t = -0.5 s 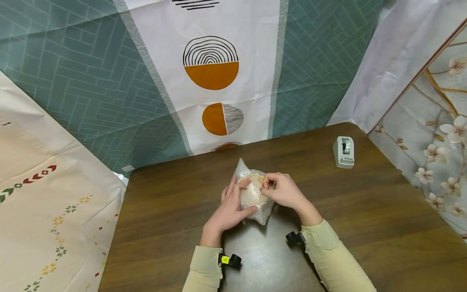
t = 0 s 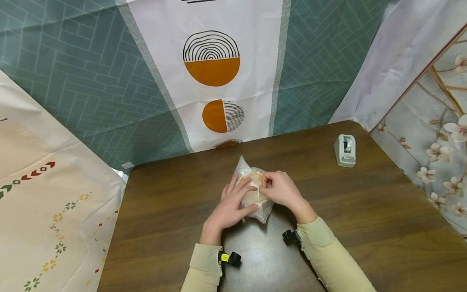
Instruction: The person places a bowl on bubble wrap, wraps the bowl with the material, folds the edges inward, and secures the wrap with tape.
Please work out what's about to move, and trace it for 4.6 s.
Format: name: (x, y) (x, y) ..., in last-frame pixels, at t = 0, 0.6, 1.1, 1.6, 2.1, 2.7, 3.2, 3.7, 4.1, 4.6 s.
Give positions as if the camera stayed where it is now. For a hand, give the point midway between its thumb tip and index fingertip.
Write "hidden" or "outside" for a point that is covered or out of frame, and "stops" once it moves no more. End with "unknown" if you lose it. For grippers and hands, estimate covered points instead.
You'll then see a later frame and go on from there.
right hand: (263, 189) (260, 187) (261, 187) (263, 183) (264, 183) (264, 182) (262, 176) (261, 181) (262, 176) (263, 174)

